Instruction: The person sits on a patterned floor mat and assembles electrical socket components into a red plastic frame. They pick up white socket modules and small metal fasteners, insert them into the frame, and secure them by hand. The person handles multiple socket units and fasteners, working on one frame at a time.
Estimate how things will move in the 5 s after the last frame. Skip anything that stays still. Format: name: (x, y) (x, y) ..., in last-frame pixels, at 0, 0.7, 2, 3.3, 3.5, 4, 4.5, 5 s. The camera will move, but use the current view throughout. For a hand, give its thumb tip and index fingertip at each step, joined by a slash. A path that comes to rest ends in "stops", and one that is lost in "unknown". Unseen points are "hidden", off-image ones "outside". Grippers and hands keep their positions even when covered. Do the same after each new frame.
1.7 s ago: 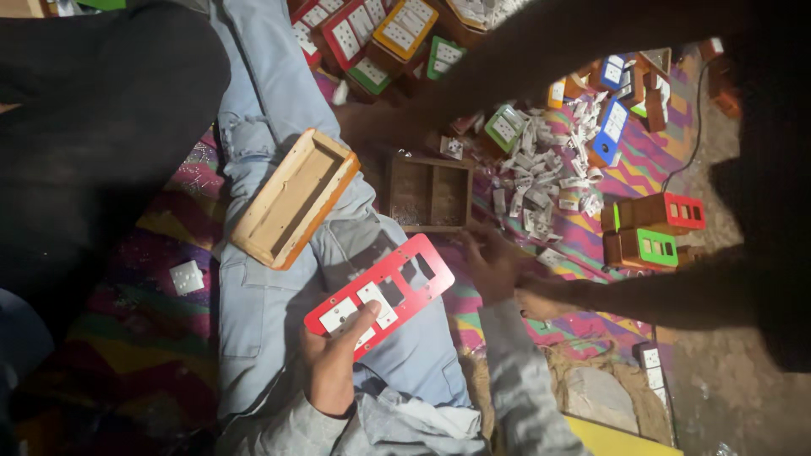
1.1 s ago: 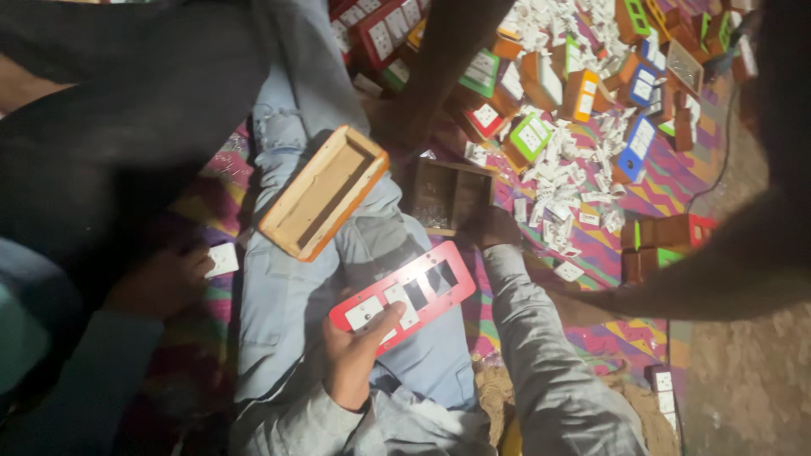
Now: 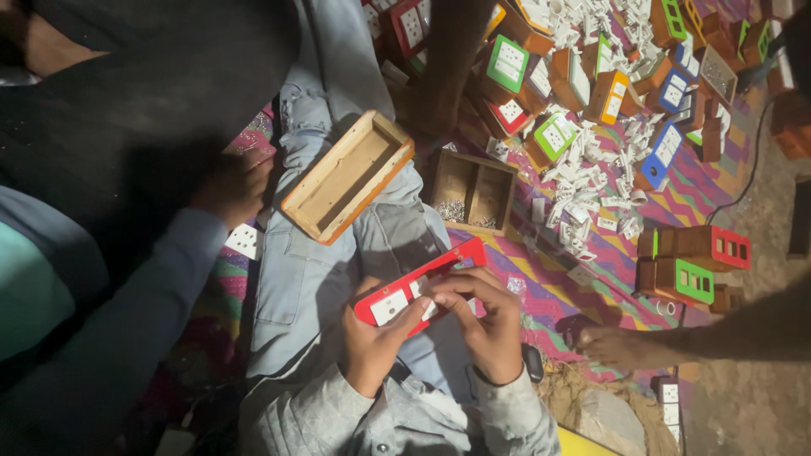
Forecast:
red plastic frame with white socket modules: (421, 288) (427, 286) (384, 258) (382, 258) (380, 257) (376, 258) (377, 259) (371, 257)
left hand: (424, 300)/(406, 296) (428, 305)/(404, 302) (377, 283)/(389, 264) (355, 272)/(391, 256) (354, 272)/(390, 258) (351, 271)/(387, 260) (351, 272)/(385, 261) (340, 272)/(375, 253)
right hand: (441, 296)/(439, 289) (444, 279)/(480, 230) (463, 209)/(463, 198) (470, 227)/(468, 223) (439, 263)/(437, 257) (406, 277)/(407, 263) (399, 273)/(400, 259) (386, 284)/(398, 272)

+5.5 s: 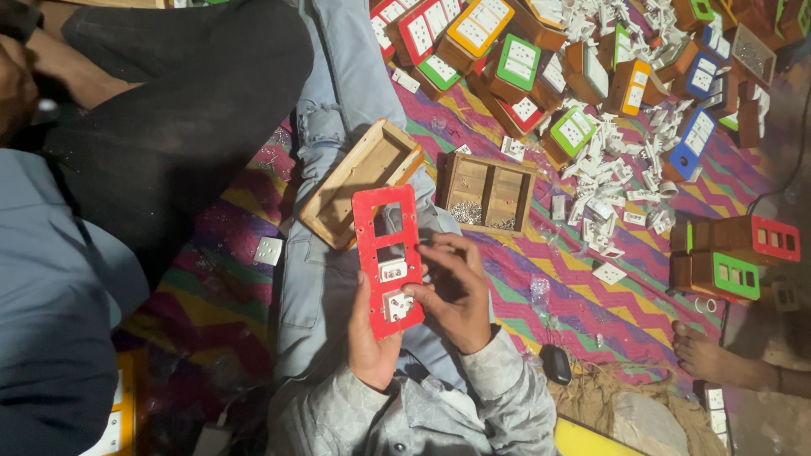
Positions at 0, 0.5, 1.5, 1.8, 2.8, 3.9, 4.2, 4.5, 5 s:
red plastic frame with white socket modules: (389, 261) (386, 261) (388, 260) (388, 260) (387, 261) (394, 277) stops
left hand: (358, 277)/(395, 258) (355, 275)/(392, 256) (357, 276)/(392, 256) (357, 277)/(393, 258) (357, 278)/(391, 261) (405, 287)/(406, 271) (403, 291)/(403, 277) stops
right hand: (411, 292)/(425, 259) (403, 290)/(412, 278) (407, 291)/(414, 269) (406, 290)/(416, 268) (405, 291)/(413, 277) (431, 274)/(427, 268) (491, 226)/(488, 227) (497, 205)/(509, 200) (491, 215)/(501, 204)

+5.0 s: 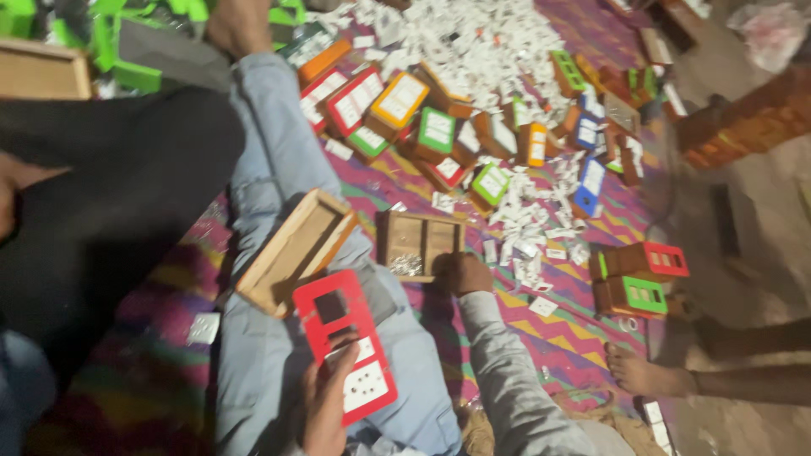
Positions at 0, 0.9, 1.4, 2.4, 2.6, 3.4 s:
right hand: (429, 268)/(437, 257) (375, 353)/(384, 349) (368, 353)/(385, 333) (369, 351)/(372, 328) (364, 348)/(371, 326) (368, 348)/(365, 324)

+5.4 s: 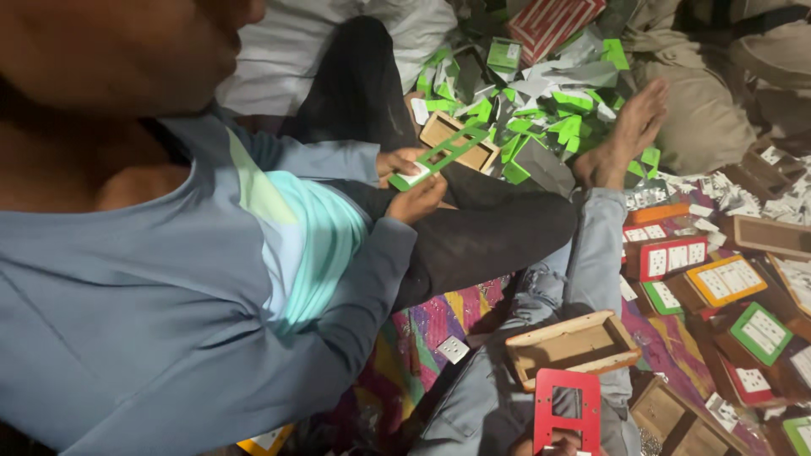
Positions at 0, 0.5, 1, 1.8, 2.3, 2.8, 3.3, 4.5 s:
red plastic frame with white socket modules: (566, 427) (574, 436) (572, 449) (570, 441) outside outside outside outside
left hand: (461, 141)/(472, 122) (454, 137)/(458, 124) (461, 272)/(467, 267) (448, 248)/(461, 233) outside outside outside outside

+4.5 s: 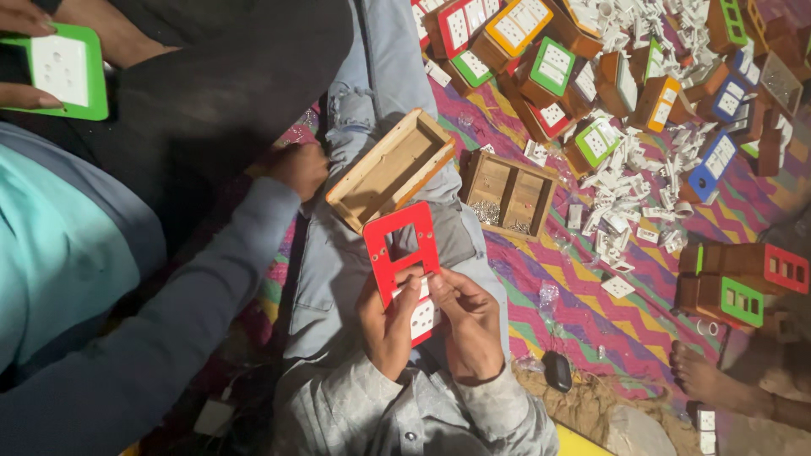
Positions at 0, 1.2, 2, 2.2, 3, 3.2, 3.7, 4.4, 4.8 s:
red plastic frame with white socket modules: (405, 272) (431, 286) stops
left hand: (413, 284)/(415, 274) (436, 292)/(438, 284) (442, 293)/(441, 286) (441, 292)/(441, 285) stops
right hand: (438, 284)/(432, 271) (457, 303)/(459, 286) (458, 301)/(461, 294) (471, 297)/(471, 293) (512, 214)/(522, 212) (508, 219)/(517, 212) (522, 204)/(526, 203) (501, 216)/(509, 213) (526, 215)/(525, 214)

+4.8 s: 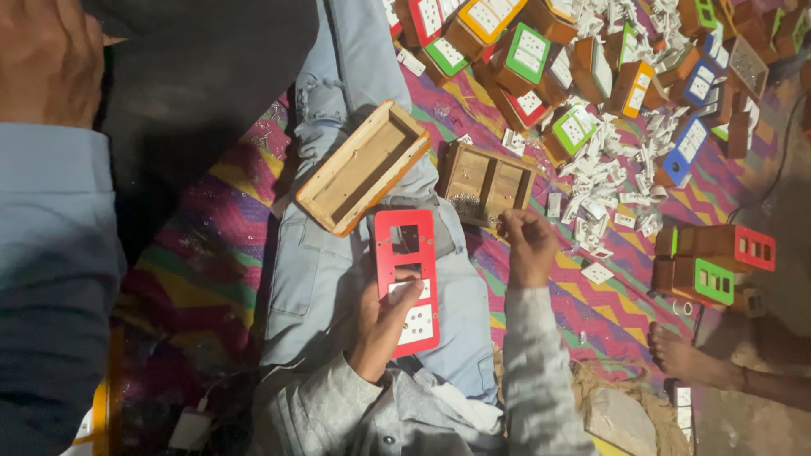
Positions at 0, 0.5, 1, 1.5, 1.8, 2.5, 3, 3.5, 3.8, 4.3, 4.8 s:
red plastic frame with white socket modules: (407, 282) (412, 281) (414, 279) (416, 280) (418, 282) (420, 278) (422, 278) (407, 273) (402, 269) (446, 284) (457, 317)
left hand: (418, 286)/(419, 281) (425, 292)/(421, 281) (427, 292)/(423, 280) (431, 296)/(427, 284) (431, 296)/(428, 283) (430, 290)/(425, 280) (430, 288)/(428, 280) (416, 281)/(417, 271) (402, 288)/(380, 255) (473, 339)/(464, 282) (477, 362)/(467, 298)
right hand: (505, 209)/(504, 207) (445, 297)/(447, 292) (439, 298)/(442, 292) (439, 295)/(459, 291) (436, 298)/(462, 292) (443, 290)/(462, 286) (443, 288)/(462, 286) (435, 288)/(446, 282) (438, 294)/(430, 289) (501, 276)/(490, 280) (492, 277)/(494, 300)

